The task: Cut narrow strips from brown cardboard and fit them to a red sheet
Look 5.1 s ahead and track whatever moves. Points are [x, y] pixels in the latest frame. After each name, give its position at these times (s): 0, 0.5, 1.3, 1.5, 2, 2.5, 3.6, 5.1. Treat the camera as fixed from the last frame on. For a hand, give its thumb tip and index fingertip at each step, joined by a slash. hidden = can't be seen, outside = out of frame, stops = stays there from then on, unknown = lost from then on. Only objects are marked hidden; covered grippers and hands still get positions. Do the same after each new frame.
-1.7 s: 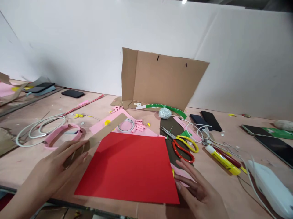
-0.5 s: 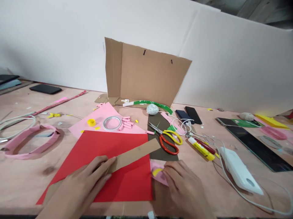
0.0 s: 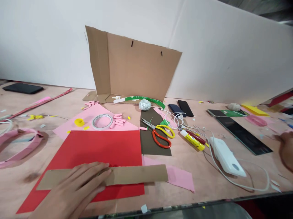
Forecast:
brown cardboard strip with green printed back: [108, 176] [106, 187] [89, 203] [85, 204] [88, 195] [89, 193] [102, 182] [94, 195]
pink paper strip: [172, 175] [166, 175] [157, 183] stops
left hand: [98, 190]/[112, 173] [95, 199]/[108, 181] [85, 213]/[101, 195] [79, 215]/[97, 198] [67, 211]/[92, 198] [68, 208]/[93, 195] [60, 200]/[66, 176] [38, 197]/[37, 177]

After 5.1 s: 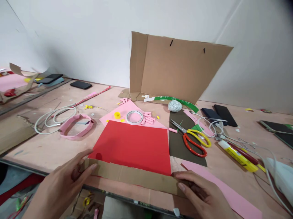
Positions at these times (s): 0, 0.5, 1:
brown cardboard strip with green printed back: [133, 176] [171, 167] [204, 159]
left hand: [94, 164]/[92, 150] [97, 162]/[98, 147] [103, 160]/[103, 145]

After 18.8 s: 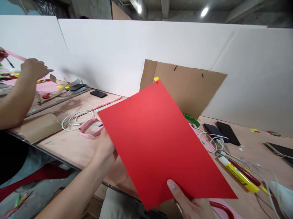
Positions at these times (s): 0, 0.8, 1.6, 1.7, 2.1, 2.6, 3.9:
brown cardboard strip with green printed back: hidden hidden [152, 215] outside [152, 191] [154, 164] [168, 137]
red paper sheet: [163, 149] [180, 139] [211, 213] [195, 208] [188, 192] [185, 172] [196, 138]
left hand: [130, 125]/[124, 128] [166, 156]/[155, 136] [160, 148]/[155, 147] [162, 153]/[158, 157] [145, 159]/[154, 158] [155, 151]/[147, 131] [163, 122]/[158, 113]

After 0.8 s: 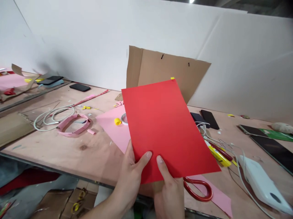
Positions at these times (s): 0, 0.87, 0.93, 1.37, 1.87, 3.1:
brown cardboard strip with green printed back: hidden outside hidden [132, 188] [137, 159] [148, 130]
red paper sheet: [165, 131] [188, 199] [173, 197] [171, 180] [170, 161] [178, 128]
left hand: [151, 149]/[140, 130] [140, 143]/[135, 141] [140, 147]/[137, 152] [129, 155]/[138, 153] [140, 145]/[132, 125] [145, 114]/[140, 105]

